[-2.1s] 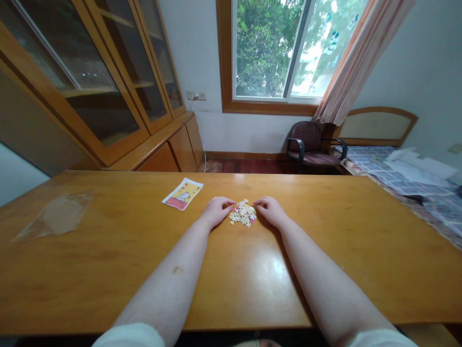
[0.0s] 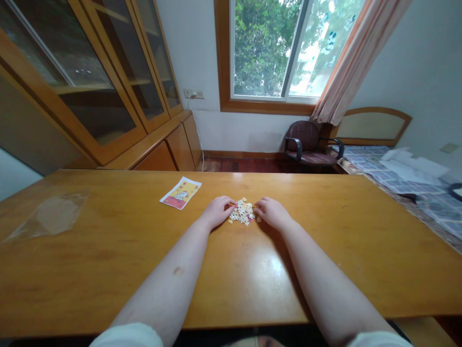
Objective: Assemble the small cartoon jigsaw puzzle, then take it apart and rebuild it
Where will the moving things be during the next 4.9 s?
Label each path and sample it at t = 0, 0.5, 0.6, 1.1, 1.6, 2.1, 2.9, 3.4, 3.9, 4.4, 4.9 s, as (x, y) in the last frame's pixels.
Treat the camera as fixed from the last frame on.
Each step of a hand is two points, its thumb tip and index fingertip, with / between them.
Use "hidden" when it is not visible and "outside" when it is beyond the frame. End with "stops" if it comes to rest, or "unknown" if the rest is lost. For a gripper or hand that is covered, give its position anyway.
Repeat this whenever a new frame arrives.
left hand: (234, 207)/(237, 207) (234, 207)/(237, 207) (234, 207)/(237, 207) (242, 211)/(241, 214) (244, 224)/(244, 224) (241, 227)/(241, 227) (229, 223)/(226, 215) (234, 211)/(233, 205) (241, 214)/(238, 196) (236, 209)/(238, 200) (239, 218)/(242, 214)
right hand: (256, 211)/(255, 211) (255, 208)/(255, 210) (257, 207)/(257, 209) (247, 209)/(249, 211) (260, 220)/(260, 221) (259, 223)/(260, 220) (247, 225)/(250, 201) unknown

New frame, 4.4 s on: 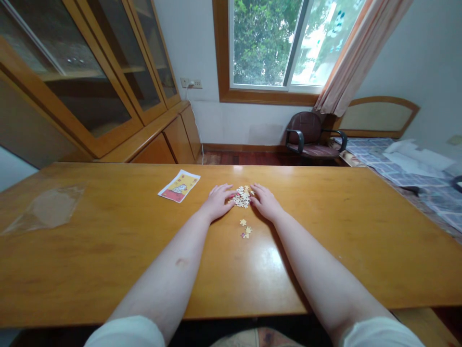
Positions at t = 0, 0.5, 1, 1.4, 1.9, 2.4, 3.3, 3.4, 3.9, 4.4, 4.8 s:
pink jigsaw piece: hidden hidden hidden (254, 205) (254, 205) (254, 205) (254, 206) (254, 206) (251, 206) (247, 213) (247, 217)
left hand: (236, 202)/(239, 193) (239, 211)/(242, 207) (238, 209)/(241, 207) (238, 206)/(240, 204) (238, 205)/(240, 204) stops
right hand: (251, 197)/(250, 187) (255, 196)/(254, 197) (255, 207)/(257, 204) (263, 198)/(264, 196) (257, 204)/(260, 205) (268, 191)/(268, 193) (253, 208)/(257, 206) (253, 208)/(256, 207) (250, 208)/(251, 208) (256, 208)/(256, 209) (251, 215)/(246, 218)

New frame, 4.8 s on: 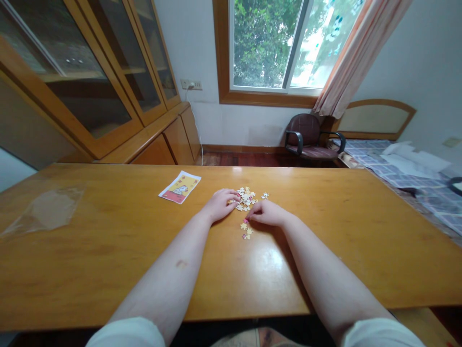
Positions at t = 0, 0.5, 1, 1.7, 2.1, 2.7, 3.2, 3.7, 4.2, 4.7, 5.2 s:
pink jigsaw piece: (248, 218) (239, 228) stops
yellow jigsaw piece: hidden hidden (249, 215) (238, 234) stops
right hand: (251, 216)/(246, 219) (251, 221)/(248, 218) (251, 217)/(251, 219) (252, 218)/(248, 218) (260, 203)/(257, 201) (250, 213)/(252, 212) (256, 202)/(258, 205) (252, 216)/(251, 217) (250, 204)/(250, 204) (261, 198)/(261, 203) (247, 210)/(245, 206)

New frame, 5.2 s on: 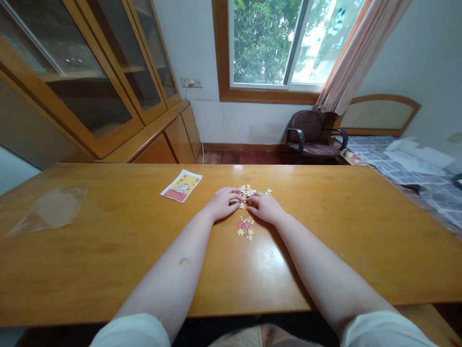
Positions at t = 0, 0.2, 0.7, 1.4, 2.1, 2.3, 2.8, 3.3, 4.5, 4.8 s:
pink jigsaw piece: hidden hidden (253, 199) (249, 219) stops
right hand: (248, 208)/(247, 204) (248, 209)/(250, 205) (253, 200)/(255, 203) (254, 203)/(251, 201) (255, 201)/(253, 196) (254, 203)/(255, 202) (253, 204)/(254, 207) (250, 202)/(248, 200) (268, 186)/(265, 192) (265, 187)/(264, 197)

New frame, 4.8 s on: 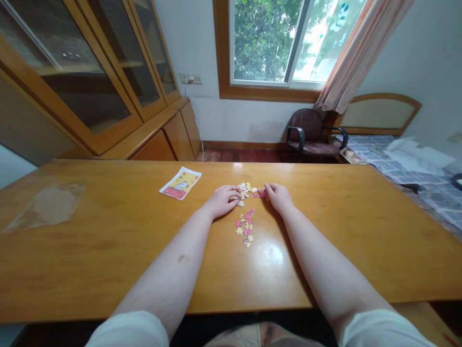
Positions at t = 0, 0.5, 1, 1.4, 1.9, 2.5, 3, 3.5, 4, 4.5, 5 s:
right hand: (265, 185)/(264, 195) (266, 184)/(265, 193) (264, 185)/(262, 192) (262, 187)/(261, 194) (256, 192)/(253, 199) (256, 194)/(252, 197) (254, 197)/(253, 200) (254, 200)/(251, 197) (265, 190)/(263, 187) (253, 202)/(252, 203) (247, 215)/(249, 216)

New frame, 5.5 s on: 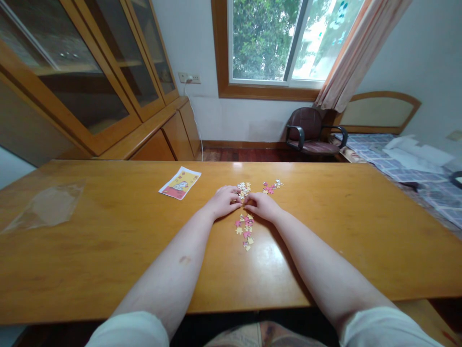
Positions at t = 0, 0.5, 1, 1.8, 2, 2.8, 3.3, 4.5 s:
left hand: (242, 204)/(242, 204) (234, 202)/(241, 206) (230, 198)/(235, 204) (230, 198)/(239, 202) (233, 201)/(240, 203) (240, 207)/(239, 208) stops
right hand: (246, 207)/(244, 205) (260, 192)/(259, 195) (260, 192)/(260, 197) (251, 210)/(243, 211) (249, 209)/(244, 212) (248, 205)/(243, 199) (251, 199)/(251, 201) (260, 190)/(260, 192)

